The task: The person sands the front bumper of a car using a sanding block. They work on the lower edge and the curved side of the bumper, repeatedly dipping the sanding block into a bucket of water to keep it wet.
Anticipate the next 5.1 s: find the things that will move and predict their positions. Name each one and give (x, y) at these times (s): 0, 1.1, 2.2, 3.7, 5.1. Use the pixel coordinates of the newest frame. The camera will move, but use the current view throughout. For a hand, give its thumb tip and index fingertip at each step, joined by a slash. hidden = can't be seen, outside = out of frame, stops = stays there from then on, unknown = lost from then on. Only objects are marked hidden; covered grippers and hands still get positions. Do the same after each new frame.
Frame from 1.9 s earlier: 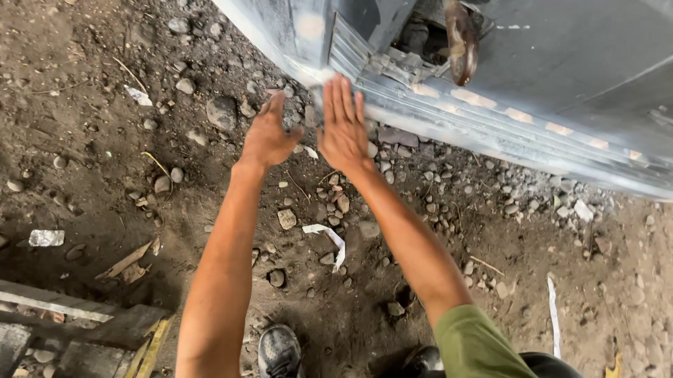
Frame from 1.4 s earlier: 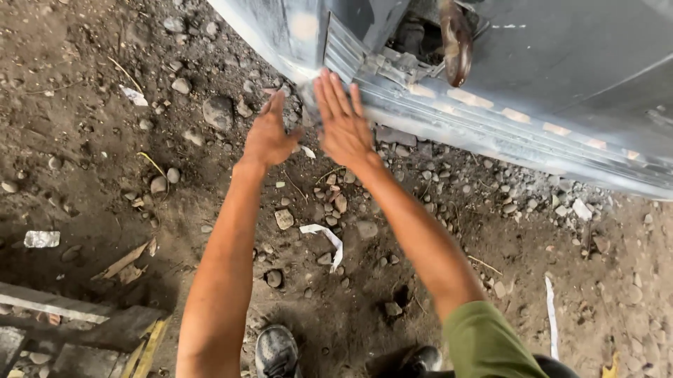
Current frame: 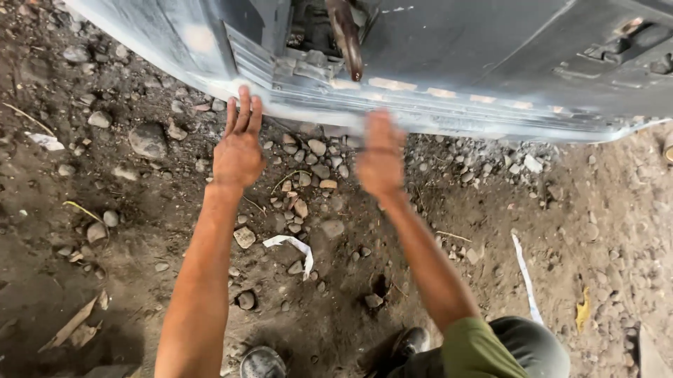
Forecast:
left hand: (246, 147)/(254, 94) (281, 154)/(275, 101) (274, 152)/(274, 100) (282, 159)/(271, 95) (291, 152)/(274, 88)
right hand: (374, 144)/(368, 114) (445, 146)/(460, 129) (452, 149)/(461, 109) (372, 121)/(379, 94) (484, 123)/(476, 108)

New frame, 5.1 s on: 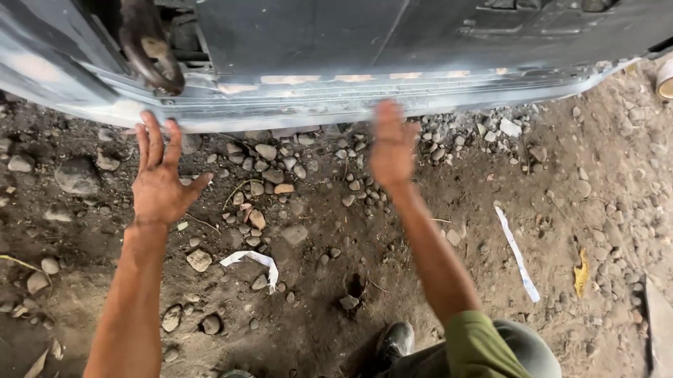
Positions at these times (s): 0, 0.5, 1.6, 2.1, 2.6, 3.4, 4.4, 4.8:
gray sanding block with sandpaper: hidden hidden hidden hidden (465, 141) outside outside outside
left hand: (213, 179)/(170, 115) (201, 179)/(176, 120) (178, 184)/(169, 119) (165, 181)/(171, 115) (242, 152)/(234, 112) outside outside outside
right hand: (416, 117)/(399, 103) (328, 146)/(309, 116) (272, 159)/(245, 118) (303, 138)/(291, 103) (461, 147)/(459, 123) outside outside outside

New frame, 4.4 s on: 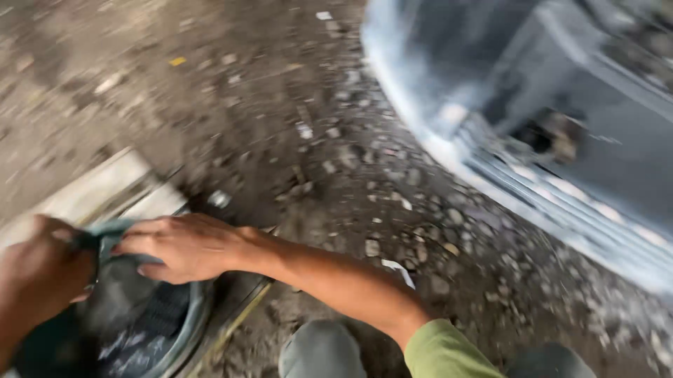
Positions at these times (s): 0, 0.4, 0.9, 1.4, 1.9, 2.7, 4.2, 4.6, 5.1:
gray sanding block with sandpaper: (110, 281) (363, 138) (469, 132) (509, 93) (486, 118) (498, 178) hidden hidden (474, 176)
left hand: (100, 255)/(98, 248) (362, 141)/(351, 132) (484, 130)/(463, 116) (514, 121)/(494, 100) (507, 125)/(489, 107) (503, 172)/(476, 159) (491, 181)/(466, 179) (492, 183)/(466, 175) (473, 164)/(452, 155)
right hand: (159, 267)/(144, 247) (489, 172)/(478, 163) (549, 140)/(550, 137) (552, 138)/(555, 133) (556, 129)/(557, 125) (589, 151)/(598, 135) outside outside outside

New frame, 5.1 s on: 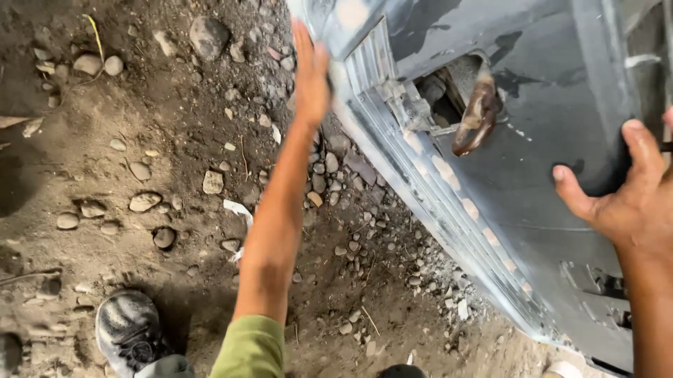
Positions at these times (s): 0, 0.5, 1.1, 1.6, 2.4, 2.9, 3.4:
gray sanding block with sandpaper: (327, 82) hidden hidden hidden hidden hidden (418, 195)
left hand: (327, 60)/(303, 39) (334, 77)/(311, 56) (342, 87)/(310, 72) (401, 164)/(365, 151) (389, 152)/(353, 135) (405, 168)/(372, 151) (416, 183)/(384, 164)
right hand: (566, 178)/(638, 140) (552, 169)/(614, 135) (560, 174)/(625, 138) (572, 170)/(641, 129) (581, 166)/(607, 150) (576, 166)/(608, 152) unknown

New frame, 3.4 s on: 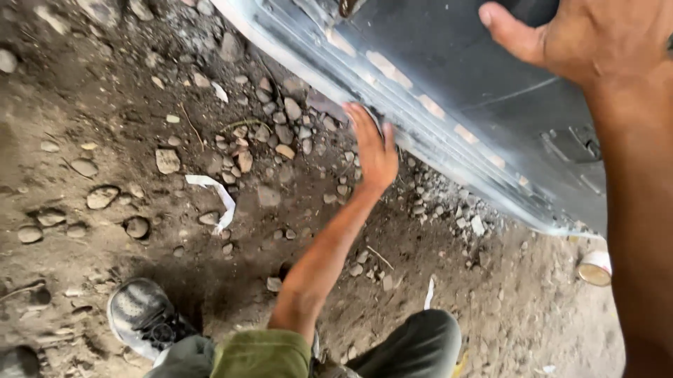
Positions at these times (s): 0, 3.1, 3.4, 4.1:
gray sanding block with sandpaper: (375, 119) (333, 79) (315, 65) (326, 71)
left hand: (369, 106)/(332, 94) (340, 98)/(352, 63) (338, 94)/(342, 59) (334, 83)/(328, 68)

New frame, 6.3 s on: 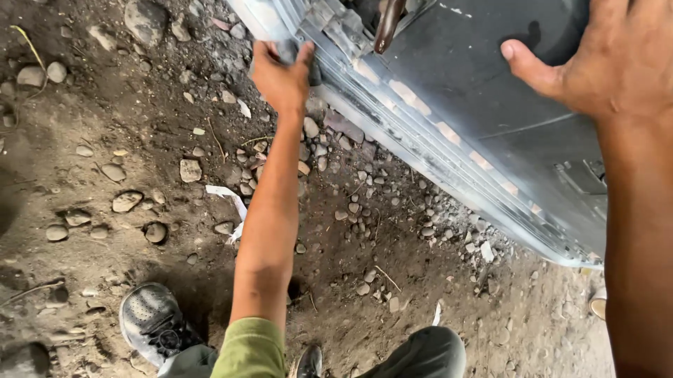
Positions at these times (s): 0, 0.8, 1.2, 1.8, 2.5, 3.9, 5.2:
gray sanding block with sandpaper: (292, 56) (314, 64) (290, 45) (299, 29) (290, 32) (309, 51) (333, 5)
left hand: (314, 50)/(287, 57) (319, 59)/(296, 54) (322, 51)/(295, 48) (320, 26)/(294, 32) (320, 31)/(295, 30) (329, 38)/(298, 47) (350, 2)/(327, 3)
right hand: (541, 63)/outside (536, 65)/outside (538, 62)/outside (536, 57)/outside (537, 53)/outside (541, 35)/outside unknown

